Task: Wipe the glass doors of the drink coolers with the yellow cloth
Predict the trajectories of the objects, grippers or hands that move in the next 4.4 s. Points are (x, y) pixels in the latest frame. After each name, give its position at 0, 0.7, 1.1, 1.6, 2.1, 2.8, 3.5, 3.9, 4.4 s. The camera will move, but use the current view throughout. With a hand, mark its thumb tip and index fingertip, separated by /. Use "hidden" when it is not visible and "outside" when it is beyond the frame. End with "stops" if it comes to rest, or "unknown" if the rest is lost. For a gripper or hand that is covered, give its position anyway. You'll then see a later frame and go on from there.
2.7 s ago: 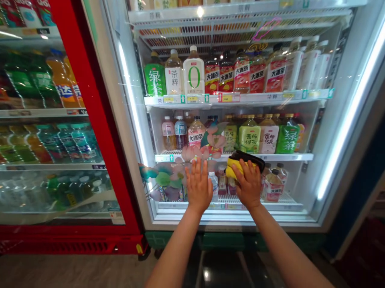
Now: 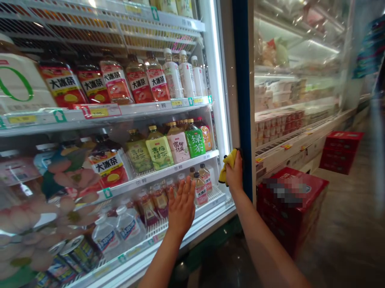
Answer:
yellow and black cloth: (230, 164) (221, 167) (188, 177) (133, 203) (68, 241) outside outside outside outside
left hand: (190, 200)/(194, 182) (179, 199)/(178, 179) (143, 218)/(137, 196) (73, 252)/(49, 229) outside outside outside unknown
right hand: (227, 166)/(238, 151) (218, 176)/(218, 158) (188, 192)/(179, 173) (132, 220)/(109, 204) (61, 269)/(7, 264) outside outside unknown

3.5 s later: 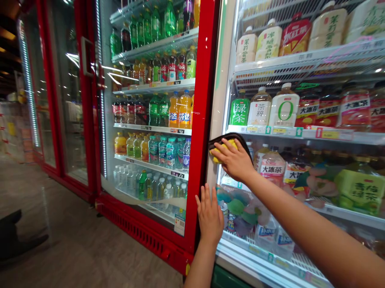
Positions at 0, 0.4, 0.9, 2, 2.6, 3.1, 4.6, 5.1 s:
yellow and black cloth: (229, 148) (229, 142) (233, 138) (233, 123) (303, 121) (341, 133) outside outside
left hand: (214, 207)/(214, 187) (213, 197)/(213, 177) (209, 169)/(211, 147) (211, 142)/(213, 122) (238, 137)/(243, 114) (261, 139)/(272, 116) (377, 152)/outside outside
right hand: (221, 167)/(212, 156) (221, 161)/(212, 149) (221, 151)/(213, 138) (231, 137)/(219, 123) (278, 139)/(274, 115) (310, 146)/(315, 119) outside outside

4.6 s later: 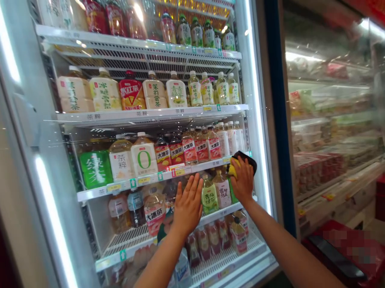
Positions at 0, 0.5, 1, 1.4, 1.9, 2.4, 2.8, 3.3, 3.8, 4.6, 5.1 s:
yellow and black cloth: (242, 164) (265, 151) (267, 134) (266, 131) (244, 135) (218, 144) (201, 149) (157, 162) (95, 177) (23, 176) (37, 149)
left hand: (199, 201)/(203, 181) (217, 190)/(225, 171) (227, 179)/(233, 161) (219, 175)/(225, 156) (198, 175)/(200, 154) (176, 187)/(178, 162) (151, 201)/(151, 174) (117, 222)/(94, 197) (84, 253)/(47, 227) (68, 267)/(44, 243) (61, 236)/(27, 214)
right hand: (235, 176)/(234, 160) (255, 163)/(261, 146) (261, 145)/(265, 130) (259, 141)/(263, 126) (233, 147)/(234, 130) (208, 157)/(206, 139) (187, 165)/(185, 145) (142, 181)/(131, 160) (78, 203)/(49, 187) outside (7, 174)/outside

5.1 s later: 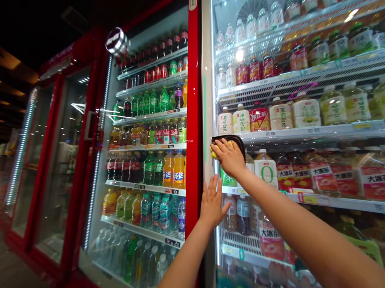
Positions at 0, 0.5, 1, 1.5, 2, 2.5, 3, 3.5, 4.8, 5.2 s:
yellow and black cloth: (227, 146) (273, 154) (304, 155) (351, 145) outside outside outside outside (246, 134) (227, 131)
left hand: (229, 200)/(221, 180) (241, 189)/(236, 169) (267, 185)/(265, 164) (296, 181)/(296, 160) (331, 180)/(346, 158) (361, 185)/(380, 160) (363, 186)/(378, 161) (340, 172)/(345, 149) (229, 177)/(222, 156) (224, 178)/(217, 159)
right hand: (218, 157)/(211, 149) (257, 163)/(249, 148) (289, 162)/(280, 144) (336, 155)/(323, 136) outside outside outside outside/(384, 110) (236, 145)/(230, 133) (221, 143)/(212, 135)

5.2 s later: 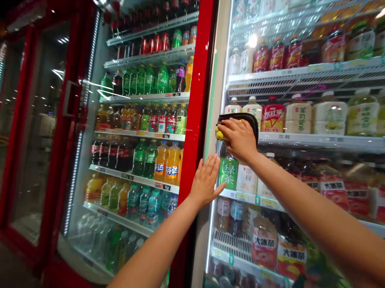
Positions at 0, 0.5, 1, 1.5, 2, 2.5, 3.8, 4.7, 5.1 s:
yellow and black cloth: (236, 128) (220, 128) (220, 96) (230, 53) (275, 42) (306, 63) (260, 63) (233, 74) (226, 73)
left hand: (225, 183)/(220, 160) (220, 182)/(217, 159) (213, 168)/(217, 148) (215, 93)/(224, 75) (221, 79)/(227, 61) (234, 75)/(237, 58) (210, 92)/(213, 76) (201, 96)/(204, 93) (204, 103)/(205, 98)
right hand: (227, 142)/(217, 131) (216, 135)/(205, 131) (214, 104)/(203, 101) (227, 66)/(214, 59) (261, 60)/(249, 45) (300, 74)/(282, 61) (249, 73)/(237, 61) (229, 84)/(211, 76) (223, 80)/(208, 77)

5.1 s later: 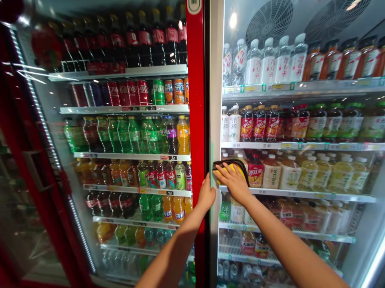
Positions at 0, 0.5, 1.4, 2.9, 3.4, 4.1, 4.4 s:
silver-framed glass cooler door: (295, 168) (295, 168) hidden (371, 157) outside outside outside
right hand: (229, 179)/(214, 171) (235, 178)/(219, 169) (230, 184)/(214, 169) (317, 275)/(273, 201) unknown

